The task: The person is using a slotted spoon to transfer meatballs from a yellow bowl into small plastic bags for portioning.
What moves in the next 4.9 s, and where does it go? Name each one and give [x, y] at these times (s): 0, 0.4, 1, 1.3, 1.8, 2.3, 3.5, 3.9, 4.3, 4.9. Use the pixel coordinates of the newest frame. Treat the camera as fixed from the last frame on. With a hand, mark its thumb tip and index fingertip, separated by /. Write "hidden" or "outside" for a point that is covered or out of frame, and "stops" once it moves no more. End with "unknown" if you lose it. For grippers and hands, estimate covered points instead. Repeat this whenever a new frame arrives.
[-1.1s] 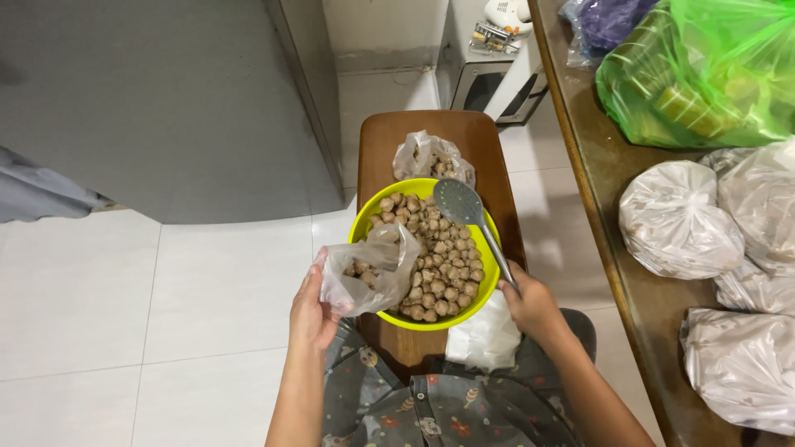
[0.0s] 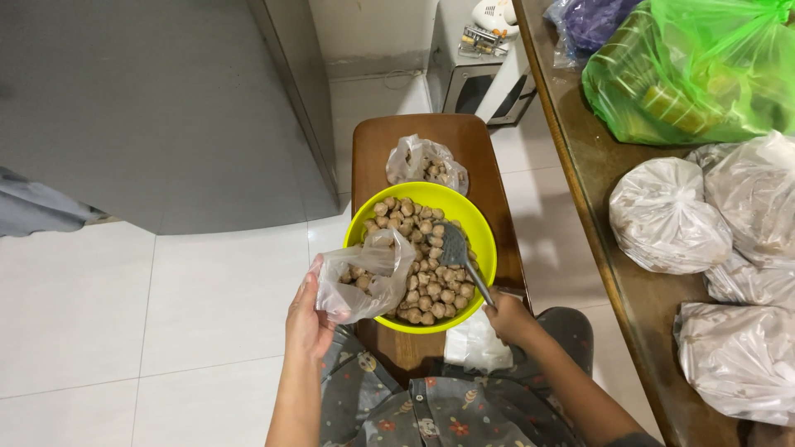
grey slotted spoon: [467, 263] [458, 261] [463, 257] [465, 255] [458, 249] [386, 292] [454, 260] [457, 277] stops
small clear plastic bag of meatballs: [363, 281] [362, 279] [362, 279] [363, 278] [363, 280] [354, 285] [358, 284] [358, 287] [347, 304] [421, 370]
spoonful of meatballs: hidden hidden [438, 235] [436, 233] [430, 221] [344, 272] hidden hidden hidden hidden
left hand: [308, 274]/[316, 260] [309, 274]/[317, 260] [307, 274]/[316, 260] [309, 274]/[317, 260] [311, 274]/[318, 260] [307, 276]/[315, 261] [304, 279]/[315, 265] [317, 285]/[317, 268] [289, 288]/[302, 272] [394, 367]/[391, 319]
right hand: [484, 308]/[485, 299] [474, 298]/[472, 300] [484, 293]/[482, 289] [485, 293]/[485, 288] [486, 297]/[482, 287] [427, 353]/[426, 316] [438, 266]/[445, 249] [388, 252]/[386, 259] [397, 292]/[394, 300] [459, 393]/[465, 403]

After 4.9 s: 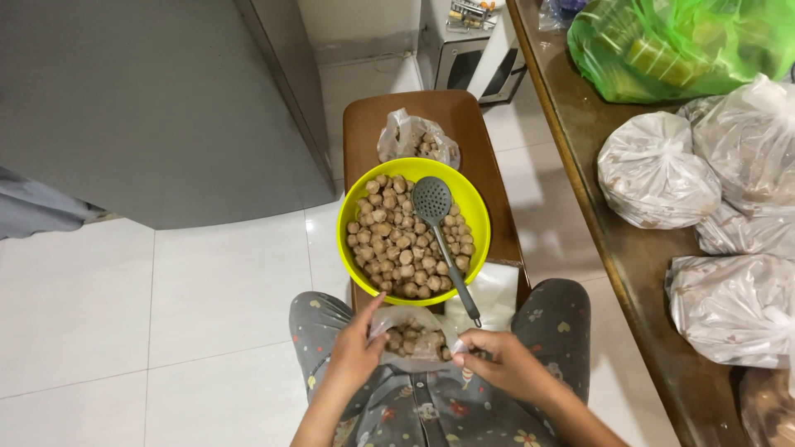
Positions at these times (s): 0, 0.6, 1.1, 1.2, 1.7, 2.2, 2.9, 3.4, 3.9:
left hand: [389, 337]/[384, 291] [392, 325]/[396, 337] [398, 337]/[391, 340] [405, 340]/[398, 341] [417, 309]/[418, 299] [425, 326]/[423, 321] [428, 338]/[419, 339] [420, 323]/[408, 325] [408, 326]/[404, 329]
right hand: [453, 358]/[459, 367] [464, 347]/[461, 345] [451, 338]/[448, 330] [447, 338]/[442, 334] [426, 324]/[440, 282] [425, 323]/[412, 323] [430, 319]/[422, 317] [419, 355]/[424, 343] [431, 330]/[423, 321]

